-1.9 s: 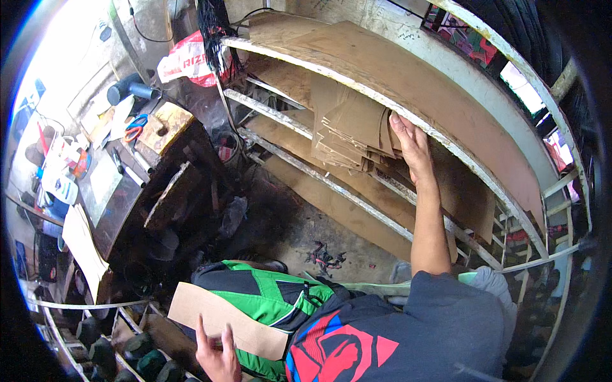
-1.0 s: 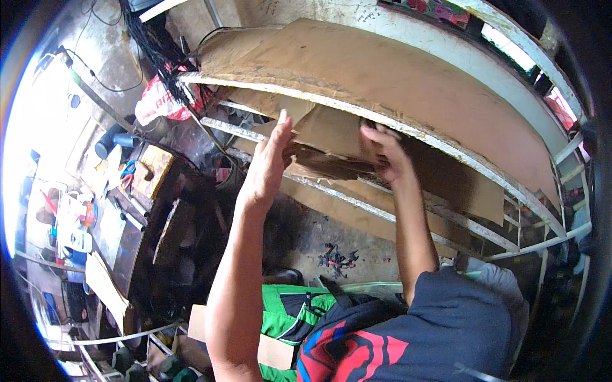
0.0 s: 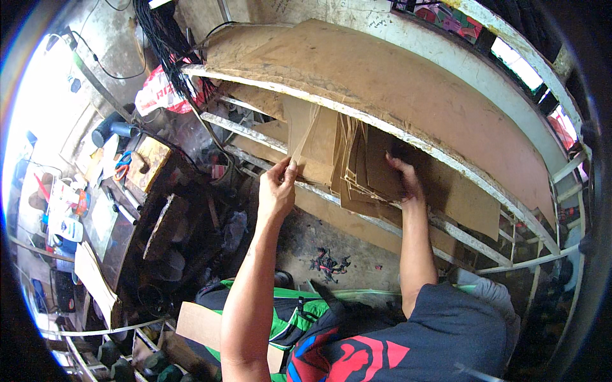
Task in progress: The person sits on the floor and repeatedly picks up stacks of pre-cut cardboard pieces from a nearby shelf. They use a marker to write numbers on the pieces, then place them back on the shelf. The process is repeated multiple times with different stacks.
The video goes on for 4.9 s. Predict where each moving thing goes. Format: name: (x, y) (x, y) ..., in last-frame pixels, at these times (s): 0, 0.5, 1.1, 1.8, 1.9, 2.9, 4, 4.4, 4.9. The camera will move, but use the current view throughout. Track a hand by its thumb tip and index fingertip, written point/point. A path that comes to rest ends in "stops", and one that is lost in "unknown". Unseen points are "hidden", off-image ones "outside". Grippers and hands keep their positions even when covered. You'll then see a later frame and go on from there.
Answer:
thick stack of brown cardboard pieces: (371, 164) (371, 161) (383, 169) (380, 170) (381, 171) (395, 180) stops
stack of long tan cardboard pieces: (318, 145) (325, 146) (315, 156) (198, 256) (195, 263) (205, 296) (209, 333) (211, 320) (214, 315)
left hand: (296, 161)/(294, 157) (319, 161)/(303, 164) (301, 173)/(295, 177) (192, 326)/(187, 311) (189, 335)/(185, 320) (227, 363)/(219, 350) (216, 354)/(210, 354) (211, 372)/(202, 369) (210, 366)/(200, 362)
right hand: (387, 155)/(379, 151) (396, 160)/(392, 145) (409, 164)/(406, 151) (399, 162)/(398, 164) (400, 162)/(399, 164) (282, 267)/(280, 231) (228, 348)/(220, 335) (229, 339)/(218, 324) (232, 330)/(222, 317)

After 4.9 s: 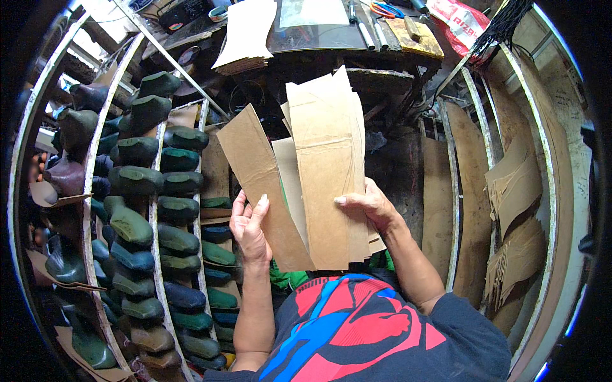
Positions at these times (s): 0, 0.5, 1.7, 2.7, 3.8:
stack of long tan cardboard pieces: (328, 172) (322, 171) (411, 180) (310, 191) (311, 187)
left hand: (264, 200)/(251, 184) (285, 201)/(264, 183) (243, 197)/(231, 183) (298, 205)/(274, 185) (304, 199)/(282, 182)
right hand: (340, 202)/(332, 181) (336, 205)/(331, 182) (416, 201)/(410, 189) (329, 201)/(345, 183) (363, 30)/(374, 37)

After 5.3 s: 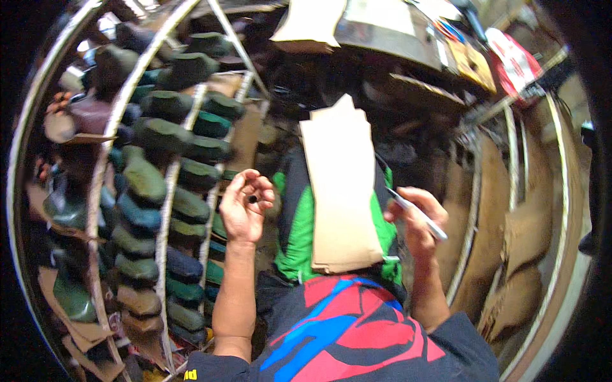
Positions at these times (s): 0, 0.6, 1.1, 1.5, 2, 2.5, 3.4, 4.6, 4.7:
stack of long tan cardboard pieces: (340, 186) (339, 186) (339, 183) (338, 184) (338, 183) (345, 184) (345, 184) (348, 166) (347, 168)
silver marker: (418, 215) (366, 221) (366, 225) (366, 223) (360, 227) (388, 213) (365, 226) (349, 207) (356, 200)
black marker cap: (252, 199) (293, 211) (299, 221) (302, 221) (302, 220) (284, 226) (264, 232) (256, 227) hidden
pointed tan cardboard pieces: hidden (340, 180) (340, 181) (340, 182) (340, 182) (318, 185) (292, 191) (284, 183) (283, 184)
left hand: (237, 178)/(252, 182) (319, 199)/(310, 206) (323, 214)/(313, 216) (327, 212)/(317, 217) (327, 213)/(317, 219) (308, 217)/(301, 217) (285, 221)/(276, 226) (269, 218)/(261, 206) (271, 219)/(263, 206)
right hand: (409, 210)/(401, 190) (350, 215)/(350, 209) (353, 216)/(352, 212) (352, 213)/(352, 213) (346, 216)/(349, 216) (375, 202)/(374, 204) (355, 218)/(357, 217) (326, 231)/(348, 193) (329, 233)/(351, 194)

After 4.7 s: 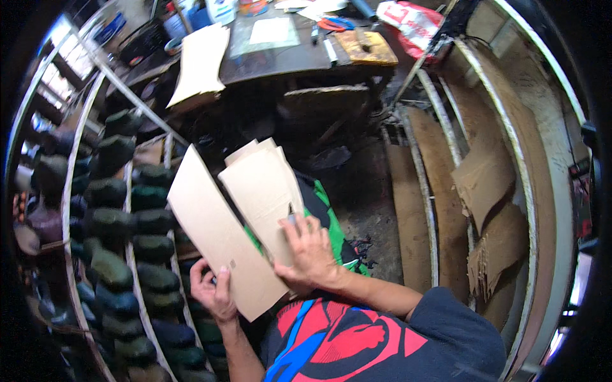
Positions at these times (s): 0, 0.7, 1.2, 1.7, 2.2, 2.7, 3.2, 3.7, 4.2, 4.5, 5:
stack of long tan cardboard pieces: (268, 201) (267, 216) (273, 215) (271, 221) (274, 220) (274, 220) (274, 220) (274, 217) (275, 215) (274, 215) (277, 211)
silver marker: (292, 224) (305, 235) (314, 216) (313, 210) (323, 188) (338, 193) (333, 214) (318, 233) (308, 233) (317, 228) (315, 240)
pointed tan cardboard pieces: (222, 234) (233, 228) (243, 223) hidden hidden hidden hidden hidden hidden hidden hidden
square-ended tan cardboard pieces: hidden hidden hidden hidden hidden hidden (272, 219) (272, 218) (273, 216) (272, 218) (243, 243)
left hand: (223, 269)/(212, 260) (244, 257)/(228, 248) (246, 256)/(228, 244) unknown
right hand: (281, 262)/(285, 220) (284, 251)/(293, 216) (300, 228)/(311, 210) (299, 218)/(303, 205) (311, 190)/(314, 175) (326, 201)/(326, 175) (324, 211)/(314, 194) (300, 231)/(299, 229) (294, 232)/(293, 228) (301, 226)/(299, 224) (299, 239)/(300, 237)

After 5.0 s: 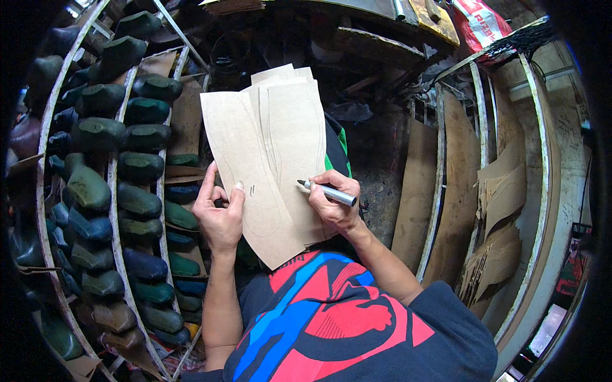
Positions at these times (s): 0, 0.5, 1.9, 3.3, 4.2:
silver marker: (329, 192) (311, 179) (352, 174) (332, 191) (333, 171)
square-ended tan cardboard pieces: (249, 177) (219, 179) (262, 172) (252, 184) (213, 172)
left hand: (238, 187)/(215, 161) (201, 185)/(185, 167) (239, 169)/(263, 156) (240, 182)/(241, 190) (200, 177)/(208, 181)
right hand: (312, 186)/(313, 184) (290, 191)/(301, 162) (353, 168)/(338, 144) (321, 183)/(319, 181) (310, 175)/(324, 156)

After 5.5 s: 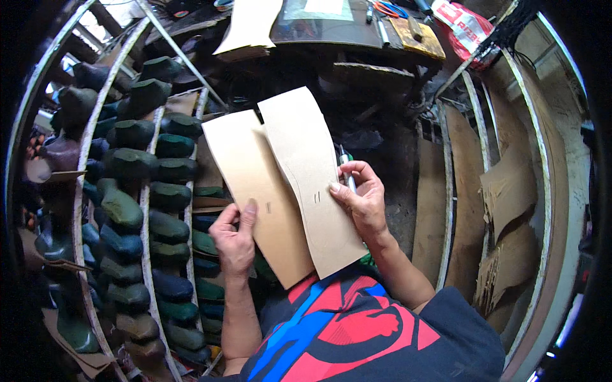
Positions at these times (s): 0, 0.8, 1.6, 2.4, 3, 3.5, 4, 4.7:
silver marker: (347, 172) (312, 177) (322, 184) (321, 188) (338, 183) (341, 185) (338, 190) (355, 190)
square-ended tan cardboard pieces: (260, 196) (256, 198) (170, 198) hidden hidden hidden hidden hidden
left hand: (253, 204)/(257, 207) (237, 211)/(238, 208) (174, 222)/(174, 213) unknown
right hand: (331, 186)/(340, 168) (294, 198)/(303, 170) (305, 197)/(313, 170) (306, 193)/(310, 177) (326, 185)/(328, 174) (326, 186)/(329, 176) (326, 193)/(328, 183) (346, 188)/(341, 171)

